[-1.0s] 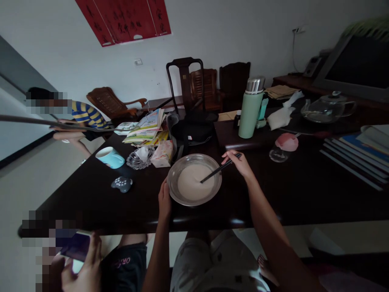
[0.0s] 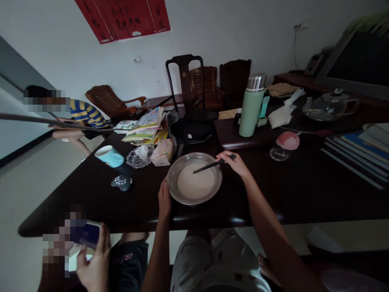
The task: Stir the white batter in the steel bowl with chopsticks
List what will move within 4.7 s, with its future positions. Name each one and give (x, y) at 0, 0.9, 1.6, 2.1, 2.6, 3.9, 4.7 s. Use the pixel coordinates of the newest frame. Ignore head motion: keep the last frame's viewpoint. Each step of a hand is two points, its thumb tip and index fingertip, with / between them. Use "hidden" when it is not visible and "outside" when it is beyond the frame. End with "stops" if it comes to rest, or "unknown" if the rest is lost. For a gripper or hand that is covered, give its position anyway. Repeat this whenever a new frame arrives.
left hand: (87, 254)/(103, 227) (89, 255)/(106, 227) (84, 260)/(100, 230) (86, 263)/(99, 233) (83, 262)/(100, 231) (171, 180)/(172, 172) (169, 181)/(169, 173)

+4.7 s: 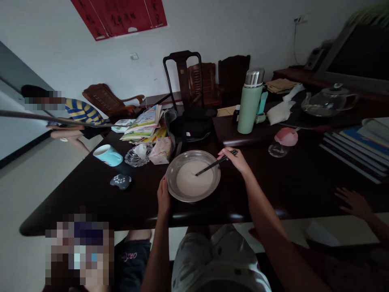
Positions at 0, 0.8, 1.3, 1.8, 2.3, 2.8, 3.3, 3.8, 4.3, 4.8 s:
pair of black chopsticks: (216, 163) (216, 166) (210, 166) (213, 162) (215, 166) (210, 167) (216, 162) (216, 168) (212, 170) (208, 164)
left hand: (167, 180)/(168, 172) (84, 260)/(100, 230) (92, 255)/(104, 226) (76, 258)/(91, 232) (85, 258)/(96, 230) (92, 248)/(107, 222) (101, 248)/(103, 231) (92, 249)/(100, 227) (92, 244)/(107, 223) (165, 180)/(169, 175)

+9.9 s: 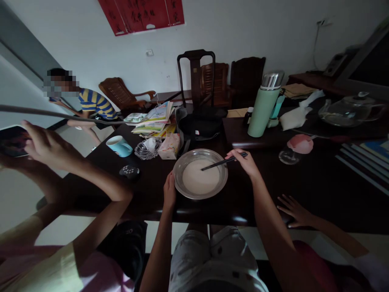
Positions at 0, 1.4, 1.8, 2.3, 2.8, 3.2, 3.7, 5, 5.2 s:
left hand: (172, 175)/(176, 170) (172, 175)/(176, 170) (172, 175)/(176, 170) (172, 175)/(176, 170) (172, 175)/(176, 170) (172, 175)/(176, 170) (172, 175)/(176, 170) (165, 179)/(169, 173) (173, 174)/(178, 170)

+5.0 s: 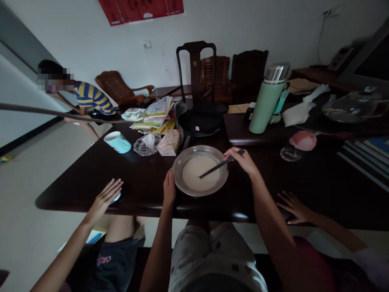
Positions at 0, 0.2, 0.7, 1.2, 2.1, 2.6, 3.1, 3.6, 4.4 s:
pair of black chopsticks: (222, 165) (222, 159) (226, 161) (221, 165) (218, 162) (223, 157) (231, 160) (226, 163) (222, 165)
left hand: (164, 175)/(168, 170) (173, 171)/(178, 166) stops
right hand: (229, 150)/(224, 155) (229, 148)/(226, 152) (232, 147)/(227, 153) (228, 150)/(224, 155) (226, 151)/(222, 157) (231, 148)/(227, 153) (238, 144)/(232, 151) (233, 147)/(228, 154) (231, 149)/(226, 154)

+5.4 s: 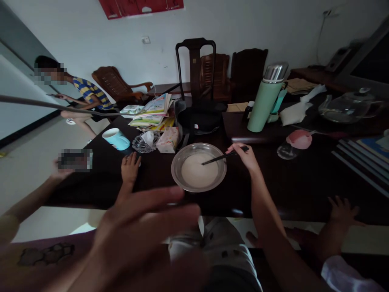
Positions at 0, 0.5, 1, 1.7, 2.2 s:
pair of black chopsticks: (224, 157) (224, 158) (216, 159) (217, 161) (215, 157)
left hand: (135, 154)/(141, 156) (72, 188)/(92, 179) (167, 192)/(161, 178) (280, 212)/(286, 203) (314, 205)/(313, 194)

